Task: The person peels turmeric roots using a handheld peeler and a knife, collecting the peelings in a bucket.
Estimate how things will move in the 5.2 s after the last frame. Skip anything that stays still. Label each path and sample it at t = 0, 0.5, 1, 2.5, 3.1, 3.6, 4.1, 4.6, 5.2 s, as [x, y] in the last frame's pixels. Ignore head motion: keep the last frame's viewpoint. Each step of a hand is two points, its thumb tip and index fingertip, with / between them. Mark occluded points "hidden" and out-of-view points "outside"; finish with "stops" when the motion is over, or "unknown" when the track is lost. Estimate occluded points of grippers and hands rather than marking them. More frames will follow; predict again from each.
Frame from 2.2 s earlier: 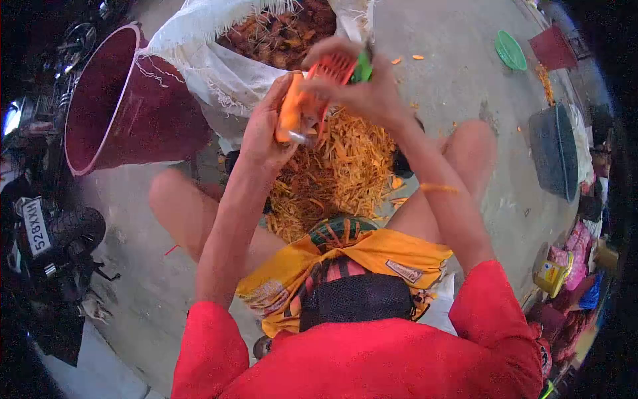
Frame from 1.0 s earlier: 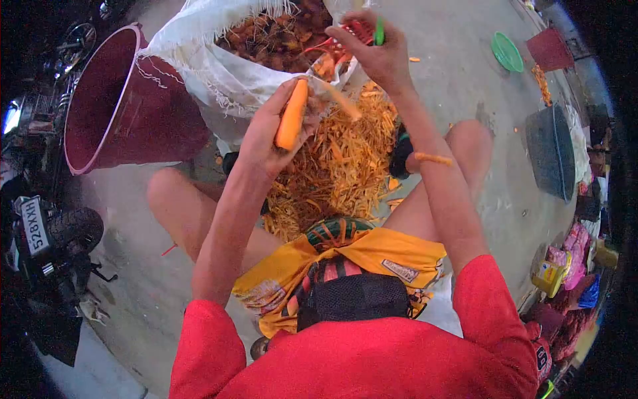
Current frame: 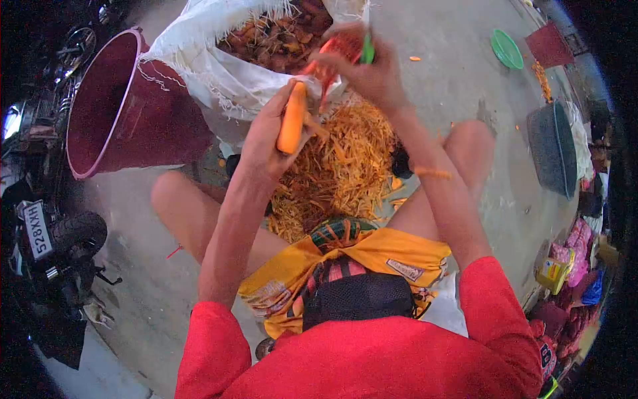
orange-red handheld peeler: [329, 63] [346, 46] [332, 74] [339, 58] [344, 43] [359, 88] [331, 113] [360, 110] [423, 71]
green-handled knife: [368, 45] [397, 27] [373, 58] [385, 39] [377, 35] [361, 59] [325, 85] [352, 71] [435, 46]
slender tapered orange root: [292, 119] [296, 120] [288, 117] [292, 116] [290, 119] [283, 76] [295, 84] [175, 99] hidden
left hand: [288, 84]/[305, 86] [291, 85]/[309, 86] [283, 80]/[303, 84] [288, 84]/[306, 86] [283, 86]/[302, 92] [271, 68]/[280, 64] [305, 83]/[294, 81] [154, 102]/[166, 80] [359, 50]/[346, 52]
right hand: [316, 66]/[328, 49] [332, 43]/[348, 28] [316, 76]/[325, 50] [332, 45]/[342, 36] [338, 39]/[348, 30] [351, 74]/[357, 60] [317, 103]/[327, 90] [349, 99]/[361, 86] [415, 61]/[423, 55]

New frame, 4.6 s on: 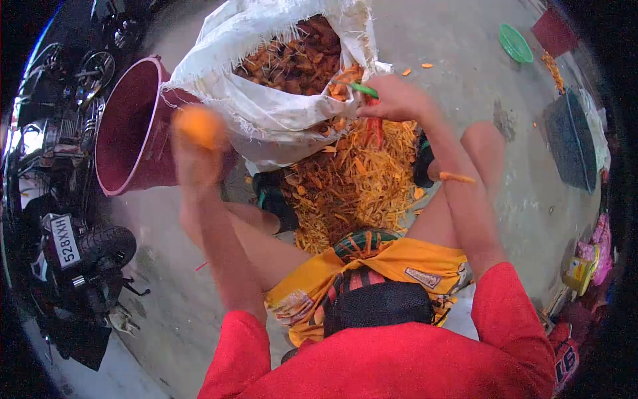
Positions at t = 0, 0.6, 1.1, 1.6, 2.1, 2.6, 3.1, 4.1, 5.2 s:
orange-red handheld peeler: [372, 125] [426, 80] [464, 76] [447, 79] [425, 82] [388, 116] [358, 134] [359, 128] [384, 99]
green-handled knife: [360, 88] [435, 54] [481, 54] [455, 49] [424, 50] [377, 87] [348, 105] [348, 97] [380, 65]
short thick orange root: hidden hidden hidden hidden [340, 51] [330, 103] [322, 104] [301, 104] [298, 112]
left hand: [180, 131]/[189, 111] [365, 66]/[355, 69] [368, 47]/[361, 45] [355, 66]/[338, 53] [349, 64]/[338, 46] [341, 116]/[327, 95] [334, 120]/[314, 101] [304, 102]/[311, 99] [303, 114]/[295, 89]
right hand: [360, 116]/[371, 101] [417, 72]/[425, 64] [461, 63]/[468, 62] [445, 67]/[451, 59] [422, 68]/[425, 55] [381, 110]/[378, 92] [352, 122]/[342, 100] [347, 110]/[346, 98] [379, 86]/[389, 79]

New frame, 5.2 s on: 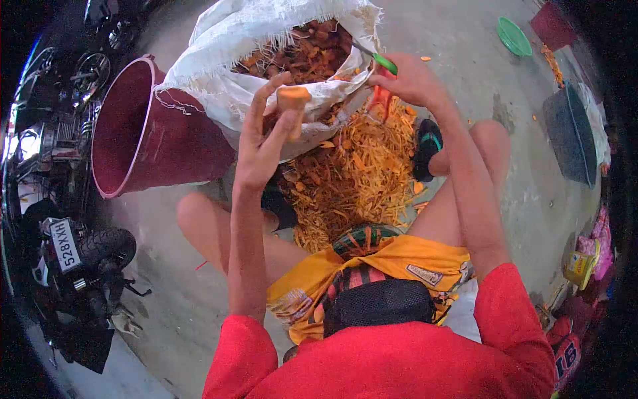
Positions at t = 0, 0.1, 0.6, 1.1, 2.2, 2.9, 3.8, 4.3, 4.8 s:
orange-red handheld peeler: [382, 93] [372, 82] [335, 84] [334, 86] [337, 69] [338, 100] [338, 97] [349, 67] [358, 51]
green-handled knife: [377, 58] [386, 50] [381, 47] [375, 49] [376, 40] [382, 58] [382, 54] [390, 37] [411, 26]
short thick orange root: [292, 108] [299, 106] [314, 115] [311, 116] [313, 113] [313, 127] [311, 124] [316, 138] [308, 132]
left hand: [296, 110]/[288, 84] [299, 115]/[287, 81] [322, 134]/[310, 91] [320, 139]/[302, 92] [312, 129]/[304, 90] [316, 154]/[309, 93] [321, 149]/[308, 93] [322, 171]/[315, 106] [307, 167]/[305, 92]
right hand: [376, 79]/[386, 72] [366, 74]/[373, 67] [327, 74]/[335, 57] [324, 75]/[332, 60] [332, 62]/[338, 51] [325, 93]/[329, 73] [322, 92]/[328, 69] [335, 63]/[339, 48] [344, 49]/[352, 35]

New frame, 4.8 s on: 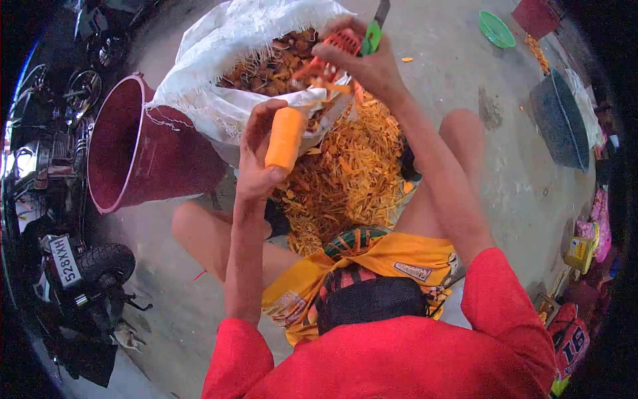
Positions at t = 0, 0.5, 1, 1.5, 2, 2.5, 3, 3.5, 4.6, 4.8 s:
orange-red handheld peeler: [327, 60] [311, 100] [306, 97] [316, 78] [322, 62] [312, 98] [323, 60] [313, 78] [304, 107] [320, 61]
green-handled knife: [375, 30] [350, 63] [340, 49] [352, 45] [369, 30] [346, 60] [367, 34] [351, 51] [348, 57] [360, 36]
short thick orange root: [284, 140] [287, 130] [291, 125] [290, 140] [289, 134] [289, 139] [285, 136] [279, 124] [279, 126] [275, 132]
left hand: [283, 172]/[281, 103] [296, 155]/[281, 101] [292, 145]/[289, 101] [297, 167]/[287, 109] [288, 168]/[280, 101] [295, 168]/[282, 107] [289, 168]/[274, 101] [290, 150]/[267, 98] [297, 154]/[268, 101] [278, 152]/[260, 101]
right hand: [313, 59]/[321, 45] [296, 84]/[304, 66] [295, 86]/[299, 69] [301, 76]/[309, 60] [310, 60]/[315, 43] [294, 100]/[299, 74] [309, 54]/[320, 41] [297, 84]/[304, 67] [290, 99]/[294, 78] [311, 52]/[318, 42]

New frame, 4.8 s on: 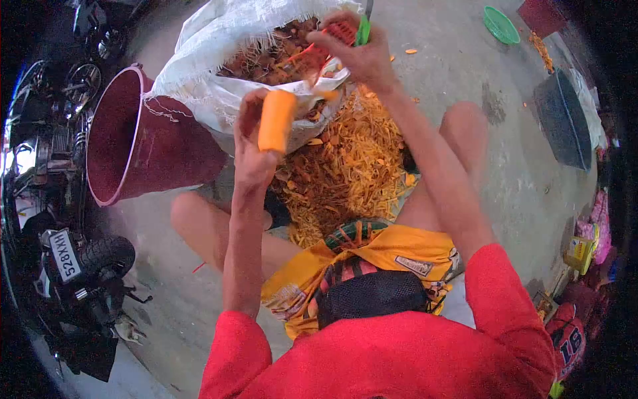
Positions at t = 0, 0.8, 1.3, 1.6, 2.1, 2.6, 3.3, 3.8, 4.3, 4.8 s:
orange-red handheld peeler: [323, 50] [311, 88] [324, 52] [324, 51] [326, 56] [317, 64] [302, 94] [309, 84] [421, 21] [428, 18]
green-handled knife: [365, 25] [367, 44] [377, 22] [366, 25] [370, 26] [359, 33] [336, 52] [327, 52] [474, 11] [473, 9]
short thick orange root: [276, 122] [278, 111] [276, 117] [280, 120] [288, 115] [287, 118] [281, 125] [261, 132] [129, 114] hidden
left hand: [278, 142]/[261, 90] [285, 135]/[266, 85] [276, 147]/[263, 86] [287, 145]/[268, 89] [291, 141]/[273, 84] [283, 144]/[275, 88] [250, 98]/[262, 101] [226, 116]/[243, 127] [117, 97]/[107, 96] [314, 25]/[302, 23]
right hand: [314, 40]/[321, 30] [297, 80]/[307, 57] [313, 45]/[323, 32] [311, 44]/[321, 31] [312, 51]/[318, 38] [305, 57]/[312, 42] [287, 81]/[294, 65] [301, 76]/[312, 71] [429, 3]/outside [431, 1]/outside

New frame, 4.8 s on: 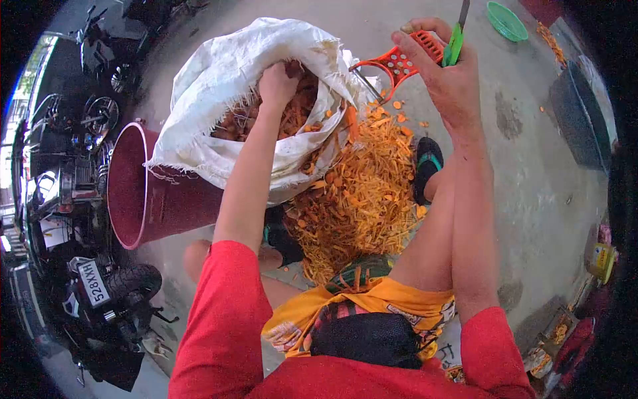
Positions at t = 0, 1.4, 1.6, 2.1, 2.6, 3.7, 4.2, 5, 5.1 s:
orange-red handheld peeler: [399, 64] [319, 158] [295, 177] [301, 203] [292, 167] [252, 223] [267, 176] [270, 144] [267, 169]
green-handled knife: [457, 37] [307, 124] [299, 136] [283, 173] [308, 126] [274, 200] [290, 150] [298, 118] [296, 131]
long knobbly orange root: hidden [242, 196] [244, 196] [255, 183] [243, 205] [259, 218] [267, 213] stops
left hand: [298, 70]/[286, 69] [238, 189]/[250, 176] [227, 179]/[242, 160] [260, 187]/[252, 187] [222, 183]/[231, 171] [241, 187]/[256, 175] [249, 185]/[260, 176] stops
right hand: [400, 40]/[408, 33] [303, 158]/[311, 144] [276, 165]/[285, 150] [281, 197]/[278, 176] [275, 167]/[281, 148] [244, 224]/[240, 200] [255, 176]/[257, 157] [258, 154]/[262, 136] [253, 166]/[257, 145]

